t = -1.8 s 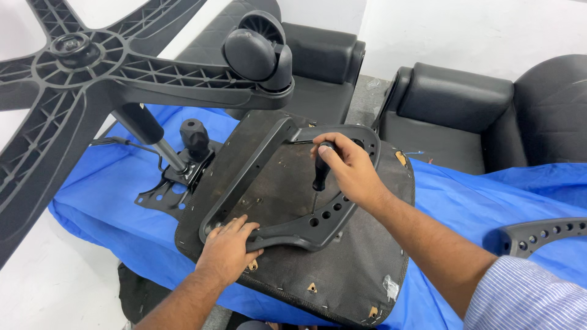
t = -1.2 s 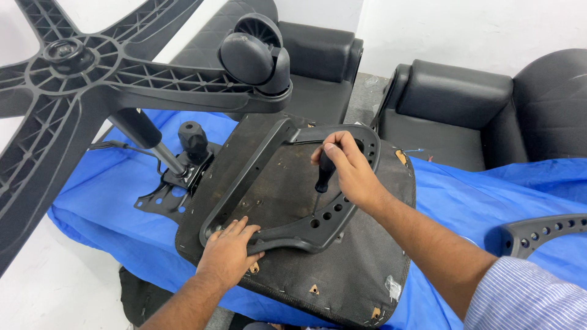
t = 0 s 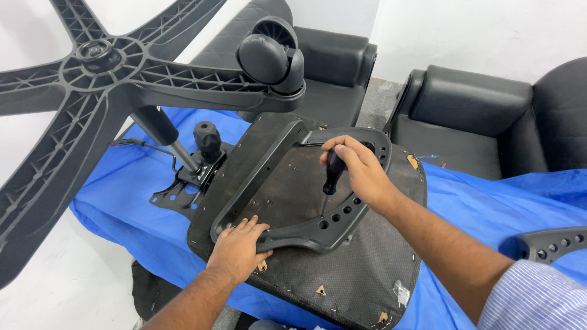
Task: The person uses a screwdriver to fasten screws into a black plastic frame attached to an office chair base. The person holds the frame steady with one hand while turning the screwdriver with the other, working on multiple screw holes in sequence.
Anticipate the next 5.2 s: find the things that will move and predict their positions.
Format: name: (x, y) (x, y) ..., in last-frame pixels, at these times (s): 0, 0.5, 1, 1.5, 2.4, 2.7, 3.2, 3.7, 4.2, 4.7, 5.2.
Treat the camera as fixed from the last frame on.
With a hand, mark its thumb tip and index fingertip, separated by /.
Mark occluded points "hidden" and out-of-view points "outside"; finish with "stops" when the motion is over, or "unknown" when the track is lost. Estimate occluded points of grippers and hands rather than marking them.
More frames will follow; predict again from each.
right hand: (338, 146)/(324, 151) (322, 156)/(313, 158) (322, 152)/(316, 158) (322, 151)/(313, 158) (322, 156)/(311, 166) (319, 153)/(313, 162) (327, 151)/(320, 159) (325, 153)/(317, 161) (328, 153)/(314, 162) (328, 150)/(318, 155) (335, 147)/(320, 150)

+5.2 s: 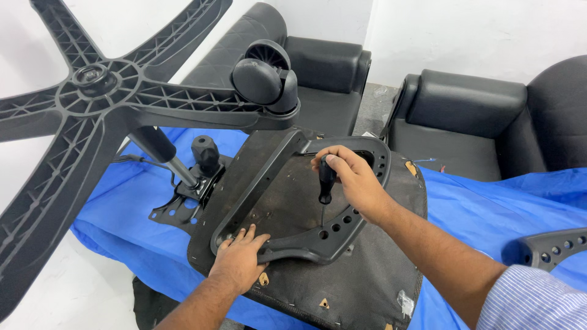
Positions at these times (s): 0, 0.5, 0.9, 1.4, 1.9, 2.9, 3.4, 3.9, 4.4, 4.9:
left hand: (267, 265)/(266, 235) (266, 264)/(267, 234) (266, 263)/(266, 233) (266, 264)/(267, 234) (268, 264)/(269, 234) (268, 265)/(268, 235) (268, 267)/(268, 235) (268, 263)/(269, 233) (274, 270)/(268, 232) (308, 268)/(284, 233)
right hand: (331, 157)/(317, 161) (326, 162)/(318, 166) (334, 161)/(322, 170) (334, 161)/(321, 162) (327, 165)/(323, 156) (335, 158)/(335, 154) (328, 155)/(319, 163) (314, 165)/(312, 172) (316, 166)/(310, 173) (325, 166)/(318, 173)

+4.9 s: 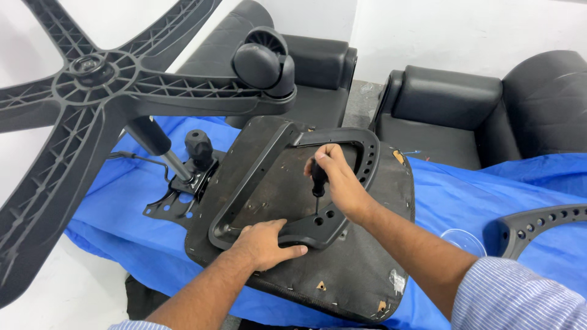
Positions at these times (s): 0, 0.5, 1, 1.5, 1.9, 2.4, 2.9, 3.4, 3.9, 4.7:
black-handled screwdriver: (318, 185) (324, 182) (328, 175) (327, 178) (322, 180) (329, 174) (334, 166) stops
left hand: (305, 252)/(281, 221) (321, 244)/(293, 218) (337, 238)/(314, 210) (330, 230)/(316, 219) (324, 220)/(310, 228) (322, 219)/(316, 230) (320, 214)/(314, 218) (319, 214)/(317, 218) (315, 221)/(311, 212) (318, 217)/(313, 214)
right hand: (321, 153)/(315, 160) (323, 150)/(308, 162) (332, 142)/(322, 154) (327, 149)/(321, 159) (320, 157)/(310, 165) (332, 149)/(320, 158) (342, 139)/(331, 146) (335, 153)/(336, 154) (333, 156)/(335, 154) (329, 156)/(330, 155)

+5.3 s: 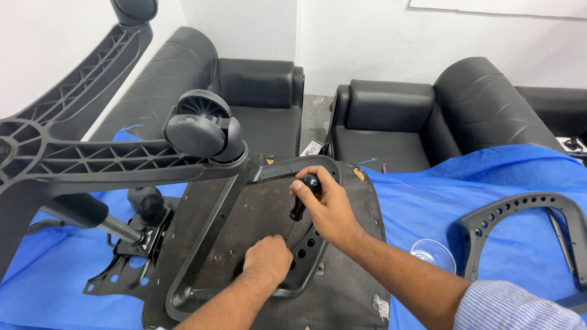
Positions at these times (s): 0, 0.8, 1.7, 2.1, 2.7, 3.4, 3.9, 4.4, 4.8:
black-handled screwdriver: (299, 207) (296, 217) (300, 219) (301, 215) (303, 216) (301, 217) (292, 221) (279, 228) (283, 226)
right hand: (297, 184)/(296, 181) (289, 194)/(290, 189) (292, 198)/(294, 190) (293, 203)/(300, 186) (296, 202)/(305, 186) (294, 204)/(304, 188) (282, 221)/(284, 197) (275, 237)/(259, 210) (276, 216)/(273, 204)

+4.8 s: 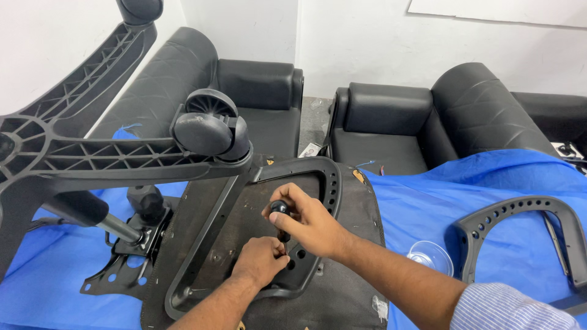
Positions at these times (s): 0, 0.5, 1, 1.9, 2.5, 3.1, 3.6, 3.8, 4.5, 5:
right hand: (276, 216)/(273, 205) (281, 203)/(276, 203) (287, 196)/(276, 200) (283, 202)/(277, 202) (287, 197)/(277, 199) (287, 196)/(279, 197) (288, 198)/(279, 197) (287, 200)/(283, 197) (287, 195)/(279, 195) (288, 198)/(283, 198)

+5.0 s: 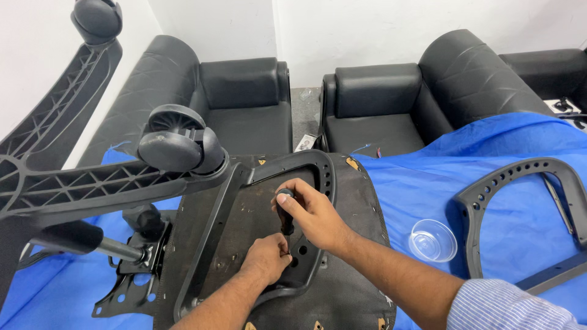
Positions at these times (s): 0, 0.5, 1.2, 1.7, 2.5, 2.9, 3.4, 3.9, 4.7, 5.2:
black-handled screwdriver: (287, 222) (288, 224) (283, 229) (283, 228) (283, 225) (286, 226) (284, 228) (283, 226) (276, 232) (277, 231)
right hand: (282, 198)/(277, 198) (283, 196)/(280, 200) (275, 207)/(271, 209) (277, 207)/(268, 211) (279, 202)/(267, 207) (278, 201)/(277, 202) (274, 203)/(265, 210) (278, 198)/(267, 210) (263, 217)/(264, 222) (265, 217)/(266, 223)

